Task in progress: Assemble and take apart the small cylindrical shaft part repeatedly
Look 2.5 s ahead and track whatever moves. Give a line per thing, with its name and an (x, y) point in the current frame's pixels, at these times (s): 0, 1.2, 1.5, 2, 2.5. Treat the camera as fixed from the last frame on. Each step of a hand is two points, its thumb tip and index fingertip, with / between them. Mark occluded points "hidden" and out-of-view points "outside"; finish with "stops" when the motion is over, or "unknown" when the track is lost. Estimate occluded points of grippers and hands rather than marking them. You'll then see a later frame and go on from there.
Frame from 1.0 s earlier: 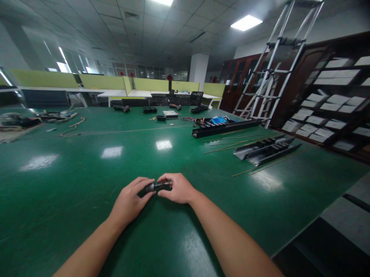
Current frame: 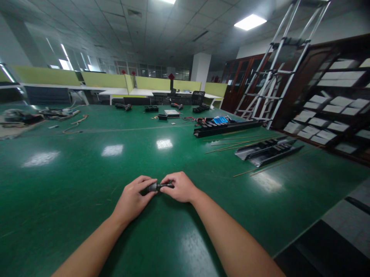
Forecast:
right hand: (161, 190)/(160, 187) (163, 189)/(162, 187) (165, 187)/(164, 185) (167, 186)/(167, 184) (169, 185)/(169, 183)

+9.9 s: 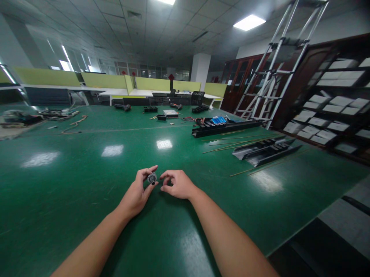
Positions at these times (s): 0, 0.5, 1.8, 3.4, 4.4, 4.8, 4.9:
right hand: (162, 190)/(160, 180) (162, 190)/(159, 181) (163, 187)/(160, 181) (162, 186)/(162, 182) (163, 184)/(164, 182) stops

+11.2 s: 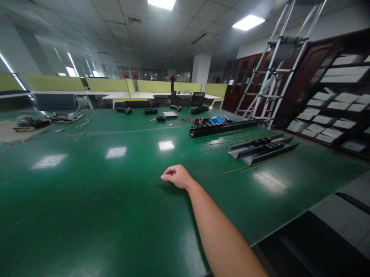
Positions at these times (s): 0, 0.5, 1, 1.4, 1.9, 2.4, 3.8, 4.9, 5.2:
small cylindrical metal shaft part: hidden hidden (82, 184) (150, 173) (153, 176) (153, 176) (155, 172) stops
right hand: (162, 178)/(163, 178) (161, 178)/(162, 178) (164, 179)/(162, 177) (164, 180)/(160, 174) (160, 181)/(158, 174) (161, 179)/(157, 173) (154, 179)/(155, 173) (160, 175)/(161, 165) (160, 175)/(160, 171)

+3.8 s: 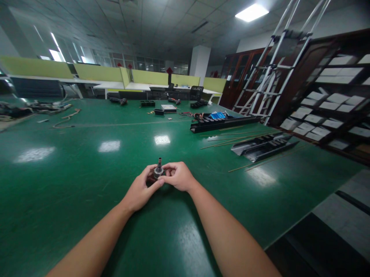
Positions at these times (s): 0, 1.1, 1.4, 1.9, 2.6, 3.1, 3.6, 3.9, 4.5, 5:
left hand: (162, 181)/(161, 167) (160, 176)/(160, 168) (160, 176)/(160, 167) (161, 176)/(161, 168) (159, 175)/(159, 167) (159, 174)/(158, 166) (158, 173)/(157, 166) stops
right hand: (158, 180)/(158, 172) (164, 175)/(164, 164) (165, 175)/(163, 170) (164, 174)/(163, 172) (166, 174)/(164, 171) (166, 173)/(166, 171) (167, 172)/(167, 170) (168, 172)/(168, 169) (169, 171)/(169, 168) (170, 170)/(170, 168)

